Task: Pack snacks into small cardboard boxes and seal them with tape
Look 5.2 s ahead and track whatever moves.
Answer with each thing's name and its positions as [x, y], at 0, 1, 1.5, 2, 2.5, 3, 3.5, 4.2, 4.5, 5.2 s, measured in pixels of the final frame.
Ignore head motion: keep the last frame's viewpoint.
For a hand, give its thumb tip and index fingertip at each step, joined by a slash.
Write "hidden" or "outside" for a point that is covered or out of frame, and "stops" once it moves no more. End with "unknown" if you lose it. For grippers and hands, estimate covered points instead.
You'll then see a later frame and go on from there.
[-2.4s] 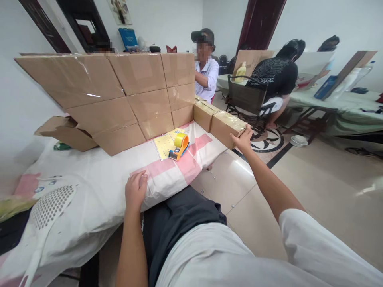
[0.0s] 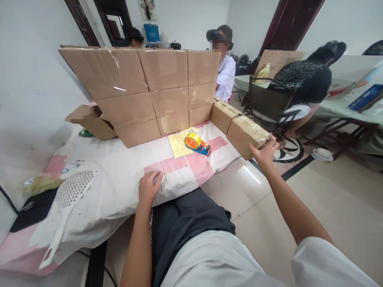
taped cardboard box: [247, 137] [231, 123] [227, 128] stops
small cardboard box with notched flaps: [94, 123] [94, 123] [94, 123] [75, 119] [81, 150] [121, 152] [131, 149] stops
green and clear snack packet: [86, 133] [86, 133] [86, 133] [86, 133] [86, 133] [86, 133] [86, 133] [86, 133] [80, 136] [67, 142]
left hand: [161, 174]/[162, 174] [155, 172]/[158, 171] [90, 132]/[72, 123] [88, 124]/[85, 124] [58, 186]/[62, 179] [88, 184]/[98, 175] [104, 173]/[110, 164] [70, 133]/[69, 136] unknown
right hand: [249, 146]/[268, 136] [227, 129]/[248, 120] [222, 153]/[225, 144] [226, 154]/[228, 145] [222, 155]/[226, 148] [181, 160]/[180, 151] [162, 169]/[156, 155] [164, 174]/[151, 163] unknown

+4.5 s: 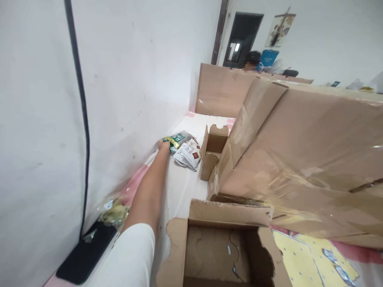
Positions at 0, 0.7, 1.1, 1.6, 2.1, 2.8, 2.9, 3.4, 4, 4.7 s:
small cardboard box with notched flaps: [221, 254] [221, 254] [221, 254] [221, 254] [221, 254] [221, 254] [221, 254] [235, 253] [229, 251] [246, 264]
green and clear snack packet: [169, 148] [157, 156] [132, 187] [188, 230] [216, 227] [215, 227] [219, 230] [223, 224] [217, 223] [218, 215]

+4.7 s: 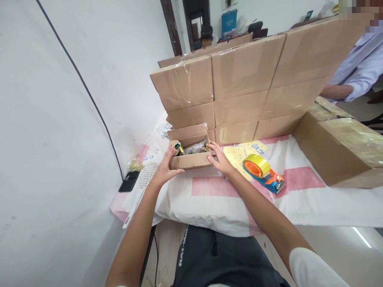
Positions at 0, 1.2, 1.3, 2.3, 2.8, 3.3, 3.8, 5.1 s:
small cardboard box with notched flaps: [191, 151] [187, 157] [187, 162] [191, 174] [187, 171] [184, 174] stops
orange and blue tape dispenser with yellow roll: [263, 172] [263, 172] [263, 172] [257, 166] [254, 176] [254, 178] [254, 177] [250, 179]
left hand: [183, 171]/[172, 147] [178, 176]/[184, 169] [176, 179]/[181, 173] [193, 183]/[190, 169] [185, 179]/[185, 166] [208, 183]/[207, 175] [257, 188]/[259, 196] [261, 205]/[256, 207]
right hand: [208, 157]/[206, 146] [206, 144]/[206, 143] [203, 148]/[205, 152] [247, 162]/[251, 149] [254, 171]/[251, 171] [261, 173]/[257, 169] [261, 175]/[254, 172] [256, 178]/[254, 176]

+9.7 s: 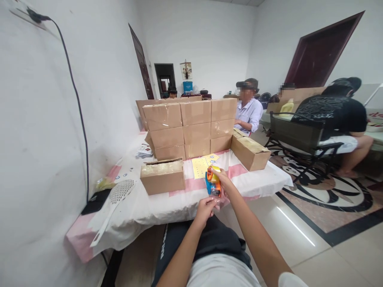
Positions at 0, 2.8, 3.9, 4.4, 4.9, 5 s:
orange and blue tape dispenser with yellow roll: [214, 181] [215, 177] [215, 163] stops
strip of clear tape: [217, 201] [208, 196] [185, 172] [142, 156] [150, 150] [158, 143]
left hand: [218, 198]/[219, 202] [206, 195]/[207, 195] [172, 190]/[168, 183] [166, 173]/[165, 164] [167, 173]/[166, 167] [167, 173]/[165, 167]
right hand: [210, 169]/[212, 169] [224, 163]/[216, 168] [187, 164]/[193, 169] [139, 156]/[148, 158] [150, 145]/[156, 147] [158, 138]/[164, 141]

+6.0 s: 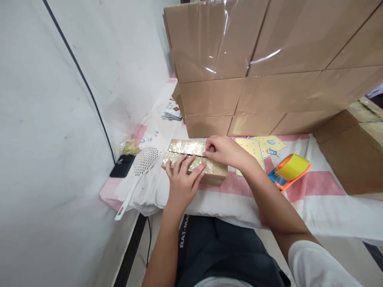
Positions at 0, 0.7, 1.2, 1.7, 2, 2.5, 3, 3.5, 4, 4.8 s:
orange and blue tape dispenser with yellow roll: [289, 171] [289, 171] [284, 169] [324, 161] [318, 157] [325, 160] stops
small white and blue sticker: hidden hidden hidden hidden hidden [285, 156] [292, 155] [257, 160] [228, 167] [225, 165]
left hand: [200, 173]/[205, 164] [215, 180]/[218, 168] [214, 178]/[216, 170] [214, 179]/[216, 169] [214, 179]/[216, 169] [214, 180]/[216, 170] [213, 179]/[215, 169] [212, 178]/[214, 169] [213, 180]/[212, 170] [215, 180]/[214, 170]
right hand: [205, 153]/[209, 152] [247, 138]/[246, 138] [289, 149]/[291, 152] [354, 151]/[350, 158] [320, 155]/[342, 147] [284, 156]/[283, 159] [290, 152]/[288, 153] [257, 160]/[255, 161] [230, 168]/[228, 159] [228, 173]/[221, 170]

